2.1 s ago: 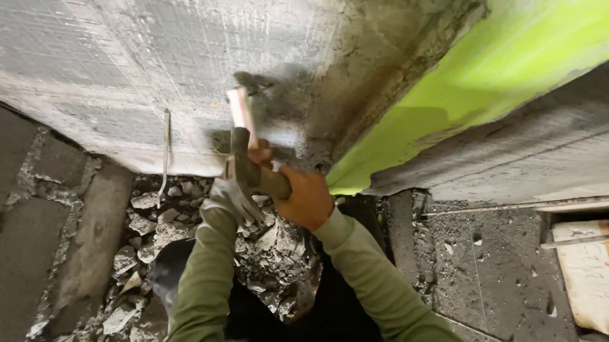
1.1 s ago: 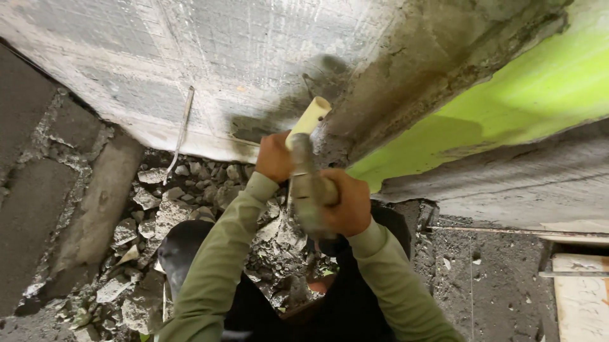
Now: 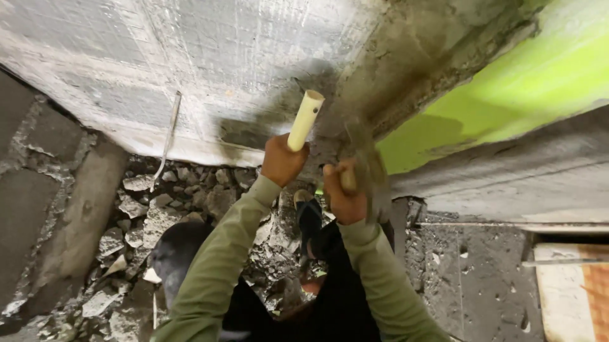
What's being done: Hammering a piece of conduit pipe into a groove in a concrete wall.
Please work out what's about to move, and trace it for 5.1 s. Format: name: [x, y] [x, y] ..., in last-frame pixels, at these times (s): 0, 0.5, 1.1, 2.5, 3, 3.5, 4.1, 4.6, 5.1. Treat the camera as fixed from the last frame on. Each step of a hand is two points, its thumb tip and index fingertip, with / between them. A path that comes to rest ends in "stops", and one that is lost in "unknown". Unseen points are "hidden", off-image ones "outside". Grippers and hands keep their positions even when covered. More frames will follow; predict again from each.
claw hammer with wooden handle: [362, 173] [355, 166] [351, 166] [350, 172] [337, 158] [341, 163] [346, 172] stops
right hand: [324, 172]/[330, 175] [320, 166]/[328, 171] [317, 164]/[331, 168] [319, 168]/[326, 162] [310, 162]/[320, 158] [311, 162]/[326, 180] [318, 165]/[327, 179] stops

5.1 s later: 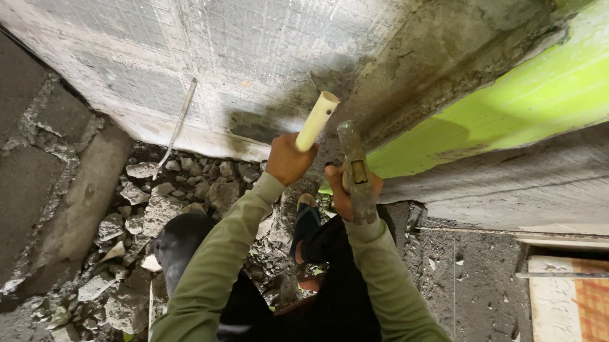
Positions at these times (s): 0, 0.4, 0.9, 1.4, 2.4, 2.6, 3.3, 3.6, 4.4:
claw hammer with wooden handle: [357, 175] [338, 149] [353, 158] [358, 160] [362, 179] [346, 159] [361, 163] [364, 184] [349, 169]
right hand: [327, 166]/[340, 180] [311, 153]/[321, 156] [322, 156]/[340, 137] [325, 161]/[338, 173] [327, 165]/[340, 177] [316, 164]/[330, 159] [325, 166]/[336, 172] [328, 166]/[342, 178] [324, 162]/[335, 148]

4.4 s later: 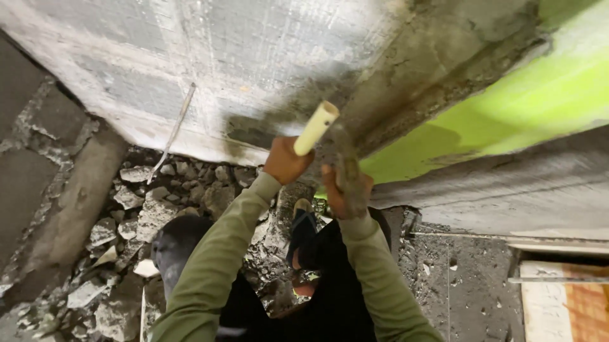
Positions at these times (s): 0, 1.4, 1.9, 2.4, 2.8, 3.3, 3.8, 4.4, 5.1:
cream plastic pipe with red stripe: [309, 137] [309, 137] [306, 132] [302, 139] [292, 133] [294, 132] [295, 131] [294, 125] [292, 132]
claw hammer with wooden handle: [348, 171] [334, 217] [315, 184] [313, 189] [302, 194] [306, 193] [304, 193] [333, 175] [315, 176]
left hand: [314, 152]/[307, 153] [318, 156]/[310, 160] [317, 152]/[307, 158] [307, 148]/[298, 139] [302, 137]/[290, 137] [305, 136]/[298, 136] [307, 132]/[299, 138] [305, 131]/[298, 132] [298, 135]/[292, 136]
right hand: [324, 165]/[335, 151] [320, 190]/[323, 185] [319, 181]/[319, 176] [311, 186]/[319, 181] [308, 188]/[315, 184] [312, 180]/[319, 185] [312, 180]/[320, 186] [319, 176]/[330, 164] [322, 175]/[324, 178]

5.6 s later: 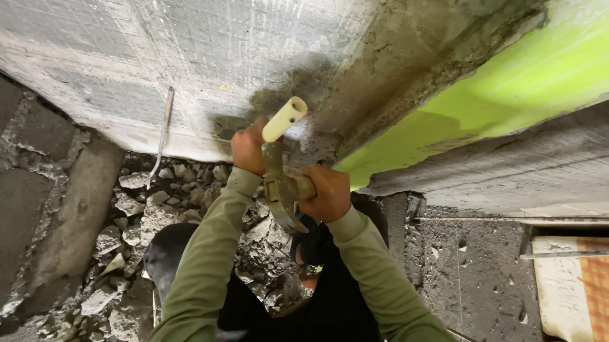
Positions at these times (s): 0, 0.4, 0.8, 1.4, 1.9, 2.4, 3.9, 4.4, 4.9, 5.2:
claw hammer with wooden handle: [285, 188] [306, 198] [314, 204] [295, 181] [296, 193] [295, 194] [302, 206] [306, 216] [308, 160] [326, 207]
right hand: [295, 179]/[298, 179] [310, 178]/[308, 176] [306, 174]/[309, 176] [303, 187]/[309, 174] [298, 188]/[307, 180] [299, 175]/[308, 183] [299, 174]/[309, 185] [299, 178]/[311, 189] [304, 173]/[315, 163] [316, 179]/[319, 178]

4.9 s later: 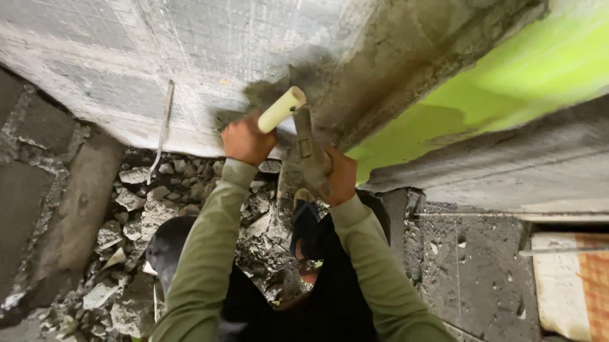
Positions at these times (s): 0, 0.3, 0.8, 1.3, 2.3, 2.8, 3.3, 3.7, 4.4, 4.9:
cream plastic pipe with red stripe: [271, 118] [278, 131] [274, 141] [277, 130] [280, 118] [274, 112] [249, 126] [248, 130] [265, 120] [275, 127]
claw hammer with wooden handle: [310, 156] [328, 203] [365, 181] [337, 180] [304, 190] [301, 151] [297, 168] [296, 170] [288, 181] [297, 193]
left hand: [273, 128]/[261, 127] [273, 123]/[268, 127] [270, 120]/[262, 128] [277, 132]/[267, 133] [285, 125]/[278, 122] [279, 120]/[276, 122] [273, 141]/[264, 140] [269, 144]/[260, 147] [284, 133]/[277, 138] [288, 136]/[281, 130]
right hand: [306, 169]/[318, 159] [319, 174]/[322, 174] [330, 160]/[337, 163] [319, 171]/[327, 178] [304, 170]/[310, 170] [307, 165]/[316, 159] [305, 174]/[309, 169] [304, 177]/[307, 171] [300, 180]/[303, 175] [297, 173]/[304, 180]

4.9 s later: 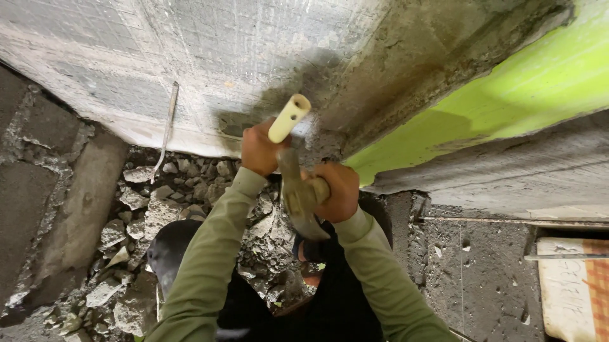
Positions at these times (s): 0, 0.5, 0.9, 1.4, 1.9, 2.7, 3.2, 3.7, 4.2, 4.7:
cream plastic pipe with red stripe: [282, 127] [282, 122] [279, 127] [278, 127] [300, 129] [297, 128] stops
claw hammer with wooden handle: [303, 194] [313, 193] [291, 179] [300, 176] [380, 207] [362, 170] [357, 177] [344, 153] [362, 187] [335, 154]
left hand: [294, 136]/[288, 130] [285, 127]/[281, 128] [276, 131]/[269, 131] [273, 128]/[266, 131] [313, 138]/[284, 137] [306, 137]/[282, 139] [302, 137]/[281, 137] [299, 136]/[279, 135] stops
right hand: [303, 174]/[310, 181] [315, 167]/[315, 175] [306, 181]/[308, 172] [310, 180]/[310, 173] [332, 174]/[336, 181] [321, 155]/[321, 170] [313, 157]/[317, 162] [313, 156]/[314, 166] [325, 158]/[321, 177] [303, 156]/[314, 156]

